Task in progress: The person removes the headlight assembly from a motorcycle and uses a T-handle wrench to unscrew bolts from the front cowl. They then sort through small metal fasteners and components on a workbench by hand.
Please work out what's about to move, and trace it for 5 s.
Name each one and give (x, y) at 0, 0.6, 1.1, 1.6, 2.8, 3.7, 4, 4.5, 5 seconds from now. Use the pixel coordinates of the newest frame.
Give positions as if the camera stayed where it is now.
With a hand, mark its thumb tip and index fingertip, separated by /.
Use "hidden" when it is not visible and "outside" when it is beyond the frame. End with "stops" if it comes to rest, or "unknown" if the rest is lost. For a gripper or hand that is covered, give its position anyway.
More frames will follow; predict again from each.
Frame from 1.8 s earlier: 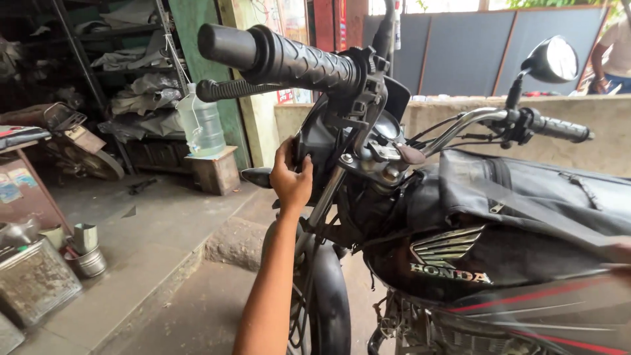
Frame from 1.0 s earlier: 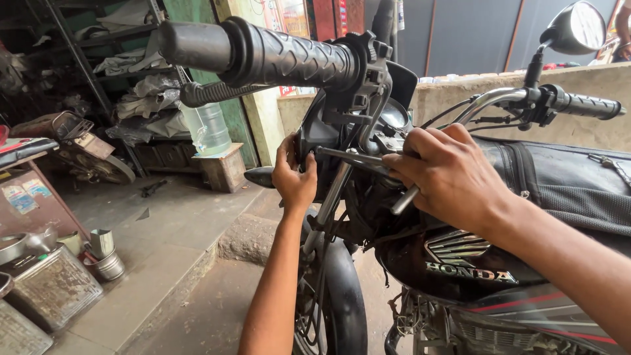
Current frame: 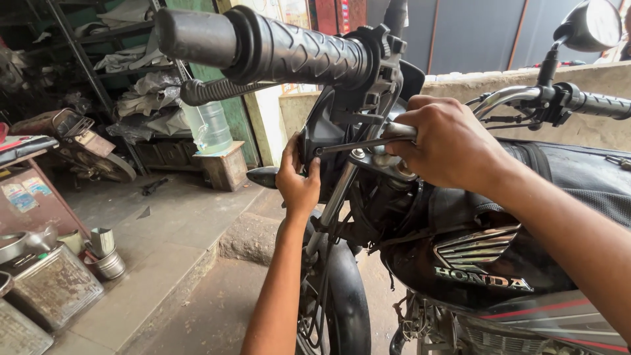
metal T-handle socket wrench: (373, 143) (372, 150) (376, 149) (377, 157) (387, 158) (384, 161) (380, 162) (383, 165) (381, 172)
left hand: (315, 160)/(296, 134) (316, 160)/(296, 135) (383, 133)/(374, 140) (367, 132)/(366, 148) (384, 132)/(380, 151) (380, 135)/(371, 158) (380, 139)/(367, 160) (384, 140)/(374, 161) (382, 145)/(371, 165)
right hand: (389, 150)/(392, 142) (381, 157)/(389, 149) (386, 149)/(410, 108) (410, 162)/(399, 144) (416, 145)/(441, 166) (421, 160)/(430, 179) (395, 183)/(431, 163) (402, 181)/(426, 170) (408, 190)/(425, 182)

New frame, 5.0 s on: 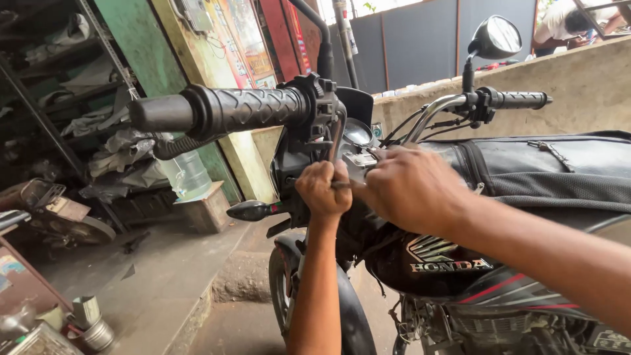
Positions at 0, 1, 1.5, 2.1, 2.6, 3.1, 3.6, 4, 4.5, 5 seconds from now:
metal T-handle socket wrench: (341, 184) (338, 179) (343, 181) (342, 180) (330, 181) (315, 179) (323, 186) (336, 187) (335, 181) (329, 184)
left hand: (339, 160)/(333, 180) (334, 155)/(328, 175) (336, 155)/(329, 178) (339, 157)/(333, 177) (311, 186)/(295, 168) (278, 164)/(274, 171) (280, 171)/(274, 169) (287, 190)/(271, 164) (297, 190)/(272, 168) (297, 192)/(273, 170)
right hand: (364, 196)/(378, 186) (354, 168)/(374, 191) (358, 187)/(381, 177) (354, 183)/(380, 184) (361, 184)/(381, 175) (337, 187)/(332, 153) (378, 191)/(371, 164) (374, 183)/(359, 157) (359, 175)/(376, 177) (355, 189)/(372, 182)

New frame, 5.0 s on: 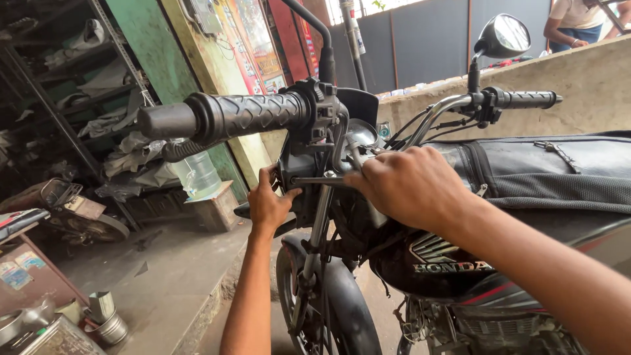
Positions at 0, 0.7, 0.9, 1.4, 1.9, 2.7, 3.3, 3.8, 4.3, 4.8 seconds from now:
metal T-handle socket wrench: (330, 180) (330, 174) (331, 172) (320, 182) (321, 189) (314, 182) (322, 179) (331, 184) (473, 167) (465, 184)
left hand: (302, 189)/(278, 167) (303, 189)/(279, 170) (302, 189)/(278, 169) (301, 189)/(277, 169) (300, 189)/(276, 167) (300, 189)/(276, 169) (299, 191)/(275, 171) (299, 190)/(274, 170) (305, 225)/(289, 219) (333, 226)/(322, 236)
right hand: (355, 184)/(373, 178) (356, 178)/(376, 168) (361, 172)/(377, 165) (365, 194)/(359, 168) (362, 206)/(337, 168) (364, 196)/(329, 171) (361, 179)/(358, 169) (368, 193)/(349, 173) (517, 190)/(501, 176) (524, 229)/(510, 197)

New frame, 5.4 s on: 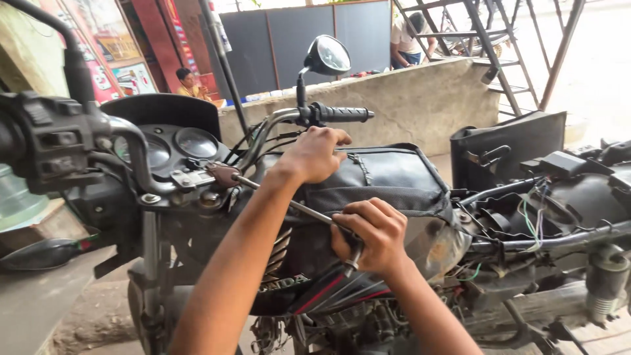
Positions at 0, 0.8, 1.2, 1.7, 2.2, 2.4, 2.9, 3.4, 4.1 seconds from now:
metal T-handle socket wrench: (311, 212) (312, 211) (309, 208) (287, 264) outside outside outside (220, 350) (242, 348)
small steel bolt: hidden hidden hidden (205, 343) outside outside outside (161, 296) (187, 275)
left hand: (345, 151)/(348, 140) (343, 162)/(354, 157) (289, 182)/(289, 174) (195, 350)/(196, 338) outside outside outside (154, 300)/(167, 293) (181, 280)/(194, 277)
right hand: (336, 223)/(337, 217) (330, 225)/(338, 214) (330, 221)/(335, 212) (317, 292)/(323, 285) outside outside outside outside outside

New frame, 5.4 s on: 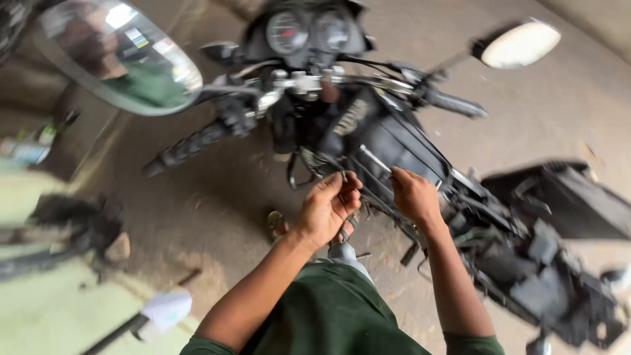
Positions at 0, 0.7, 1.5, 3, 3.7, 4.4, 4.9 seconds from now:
metal T-handle socket wrench: (383, 166) (173, 235) (27, 52) outside outside (414, 25) outside
small steel bolt: (345, 177) (134, 234) outside hidden hidden hidden outside
small steel bolt: hidden hidden hidden (375, 80) (375, 80) (363, 93) (445, 5)
left hand: (333, 171)/(347, 176) (127, 236)/(135, 233) outside outside outside (415, 36)/(408, 30) outside
right hand: (390, 180)/(390, 172) (151, 245)/(151, 232) (18, 63)/(12, 60) outside outside (364, 91)/(362, 91) (439, 10)/(442, 6)

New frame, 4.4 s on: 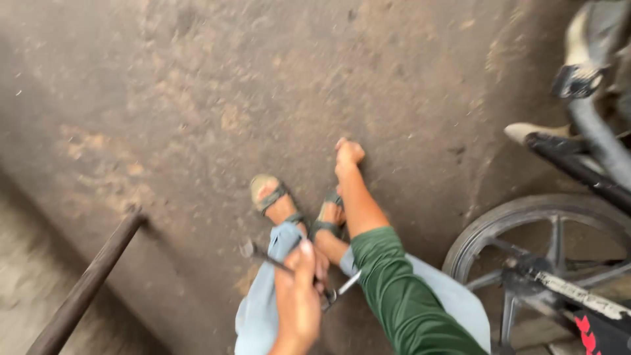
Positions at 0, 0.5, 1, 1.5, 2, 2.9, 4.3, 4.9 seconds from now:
metal T-handle socket wrench: (291, 270) outside hidden hidden outside outside outside outside
small steel bolt: (344, 139) outside hidden hidden outside outside outside outside
left hand: (300, 240)/(313, 269) outside unknown
right hand: (335, 138)/(335, 140) outside unknown

